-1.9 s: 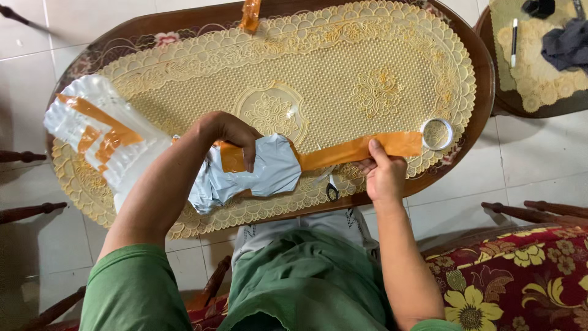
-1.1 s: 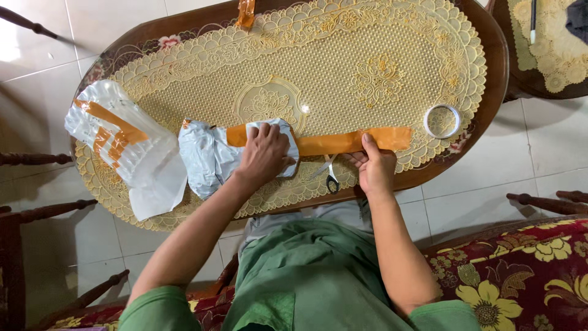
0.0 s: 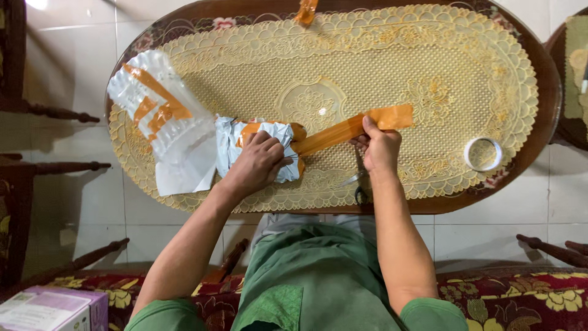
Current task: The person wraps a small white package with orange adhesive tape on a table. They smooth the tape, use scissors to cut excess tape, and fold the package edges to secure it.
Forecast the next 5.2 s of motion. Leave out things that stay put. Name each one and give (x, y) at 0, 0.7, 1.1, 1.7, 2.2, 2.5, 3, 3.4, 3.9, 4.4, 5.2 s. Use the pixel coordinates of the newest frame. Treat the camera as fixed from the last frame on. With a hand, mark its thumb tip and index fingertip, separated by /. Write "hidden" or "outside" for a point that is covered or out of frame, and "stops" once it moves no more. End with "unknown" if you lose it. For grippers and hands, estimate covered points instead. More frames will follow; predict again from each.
small white plastic package with orange tape: (257, 149) (255, 151) (256, 152) (260, 147) (258, 145) (257, 146) (259, 149) (258, 145) (246, 154) (209, 164) (221, 162)
long strip of orange tape: (355, 127) (355, 128) (370, 135) (385, 146) (388, 140) (378, 136) (358, 129) (361, 130) (352, 119) (332, 97) (250, 112)
left hand: (291, 161)/(276, 160) (289, 163)/(276, 163) (296, 163)/(286, 161) (313, 155)/(325, 142) (314, 158)/(315, 152) (313, 160)/(317, 152) (300, 167)/(308, 155) (282, 166)/(289, 153) (233, 175)/(234, 167) (174, 188)/(173, 187) (202, 191)/(204, 173)
right hand: (369, 117)/(365, 118) (372, 118)/(369, 116) (388, 125)/(387, 123) (399, 142)/(403, 137) (402, 136)/(400, 132) (394, 130)/(393, 127) (373, 116)/(372, 118) (402, 112)/(396, 114) (390, 97)/(386, 99) (388, 65)/(386, 63) (260, 106)/(242, 112)

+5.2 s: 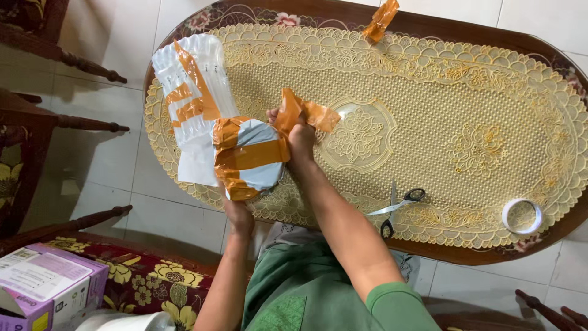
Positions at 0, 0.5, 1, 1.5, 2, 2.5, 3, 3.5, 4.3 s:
small white plastic package with orange tape: (250, 157) (224, 127) (292, 156) (299, 160) (292, 162) stops
long strip of orange tape: (288, 112) (274, 118) (330, 145) (361, 175) (328, 224) (309, 258) (311, 232) (303, 218) (299, 187)
left hand: (226, 183)/(230, 165) (250, 153)/(226, 139) (287, 167)/(292, 156) (295, 173)/(297, 162) (292, 169)/(262, 143) (285, 167)/(304, 178) (289, 133)/(298, 133) (287, 138)/(293, 136) (288, 152)/(293, 154)
right hand: (300, 109)/(280, 110) (293, 107)/(276, 112) (355, 149)/(338, 145) (397, 187)/(409, 168) (360, 241)/(391, 232) (329, 282)/(362, 270) (313, 295)/(336, 244) (301, 294)/(298, 297) (368, 191)/(368, 184)

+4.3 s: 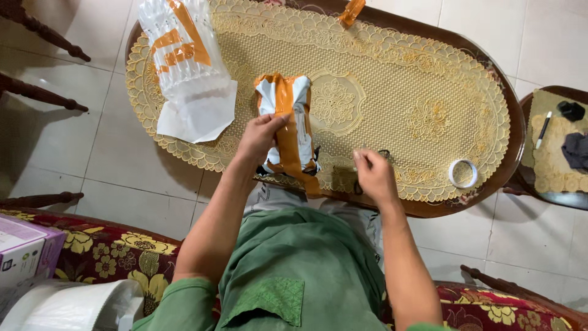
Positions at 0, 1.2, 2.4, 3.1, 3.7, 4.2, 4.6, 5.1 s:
long strip of orange tape: (291, 152) (285, 148) (317, 131) (284, 95) (296, 111) (303, 127) (298, 129) (298, 129)
left hand: (285, 116)/(288, 120) (266, 104)/(281, 112) (259, 125)/(261, 128) (266, 86)/(274, 93) (269, 102)/(274, 93) (278, 138)/(287, 126) stops
right hand: (355, 154)/(354, 151) (304, 95)/(301, 115) (338, 137)/(328, 145) (315, 50)/(298, 87) (389, 184)/(399, 182) (325, 103)/(332, 118) (285, 100)/(306, 108) (283, 97)/(299, 107)

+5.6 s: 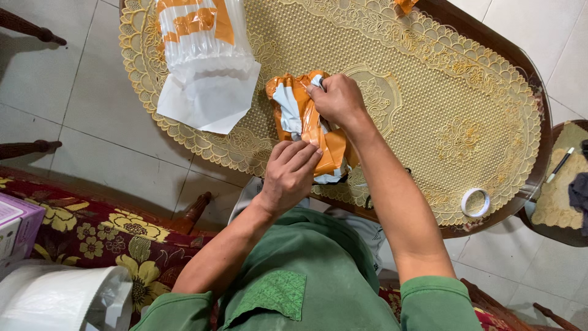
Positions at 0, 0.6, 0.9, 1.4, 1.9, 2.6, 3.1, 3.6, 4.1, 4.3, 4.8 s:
long strip of orange tape: (328, 150) (328, 151) (329, 148) (328, 148) (326, 154) (321, 161) (328, 178) (330, 192) (329, 187) (333, 186) (325, 169)
left hand: (308, 162)/(319, 150) (305, 165)/(315, 153) (302, 163)/(312, 150) (306, 157)/(315, 150) (307, 164)/(319, 155) (307, 171)/(318, 157) (304, 169)/(318, 156) (298, 163)/(322, 151) (285, 120)/(276, 80) (312, 113)/(275, 70) (289, 86)/(279, 88)
right hand: (308, 88)/(324, 101) (308, 83)/(323, 101) (303, 109)/(319, 122) (307, 101)/(319, 114) (305, 102)/(316, 115) (329, 165)/(325, 143) (334, 192)/(342, 191) (333, 197)/(337, 209) (342, 203)/(346, 215) (347, 204)/(349, 215) (337, 190)/(339, 202)

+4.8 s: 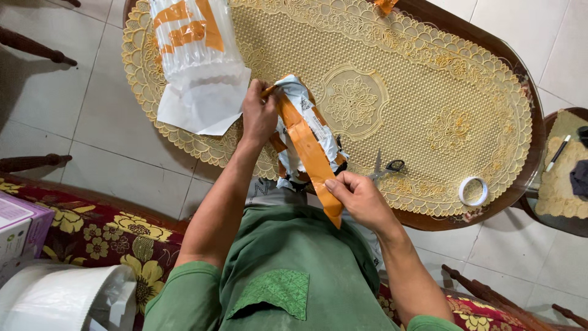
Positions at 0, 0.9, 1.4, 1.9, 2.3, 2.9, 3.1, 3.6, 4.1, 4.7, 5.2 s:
long strip of orange tape: (315, 164) (312, 167) (315, 169) (324, 183) (329, 187) (327, 183) (320, 192) (317, 181) (317, 182) (312, 182) (311, 184)
left hand: (278, 90)/(268, 92) (278, 89)/(272, 89) (288, 137)/(302, 160) (307, 153)/(313, 153) (308, 154)/(313, 155) (302, 156)/(306, 162) (311, 162)/(312, 166) (296, 148)/(290, 154) (308, 132)/(291, 75) (307, 126)/(288, 77) (310, 124)/(289, 78)
right hand: (328, 183)/(331, 195) (321, 190)/(327, 202) (324, 195)/(332, 187) (338, 205)/(341, 192) (357, 213)/(351, 193) (380, 123)/(390, 134) (322, 119)/(323, 124) (300, 132)/(304, 141) (301, 135)/(304, 145) (303, 136)/(308, 147) (306, 139)/(311, 152)

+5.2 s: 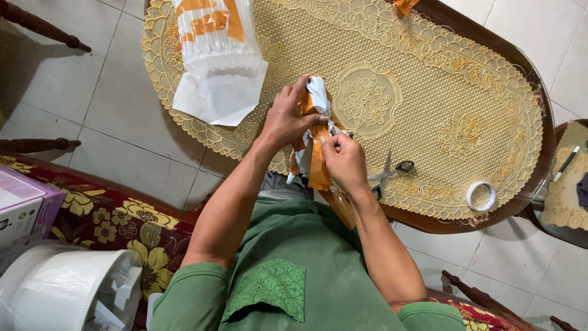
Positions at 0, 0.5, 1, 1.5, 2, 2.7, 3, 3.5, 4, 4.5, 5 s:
long strip of orange tape: (323, 184) (322, 188) (321, 189) (324, 187) (325, 189) (319, 176) (316, 174) (333, 185) (333, 186) (330, 183) (313, 187)
black-handled scissors: (386, 175) (386, 175) (386, 175) (386, 175) (386, 175) (386, 175) (386, 175) (386, 175) (388, 175) (402, 200) (367, 242)
left hand: (326, 123)/(308, 76) (326, 124)/(309, 77) (330, 130)/(339, 121) (321, 141)/(329, 134) (325, 134)/(325, 128) (297, 137)/(298, 148) (314, 149)/(320, 160) (327, 165)/(335, 165) (328, 166)/(336, 164) (318, 161)/(326, 162) (284, 140)/(297, 141)
right hand: (322, 138)/(325, 152) (322, 143)/(324, 156) (319, 145)/(321, 156) (319, 142)/(321, 152) (322, 143)/(326, 153) (322, 148)/(321, 164) (328, 157)/(324, 165) (373, 191)/(385, 175) (376, 192)/(394, 173) (397, 204)/(397, 187) (357, 253)/(353, 248)

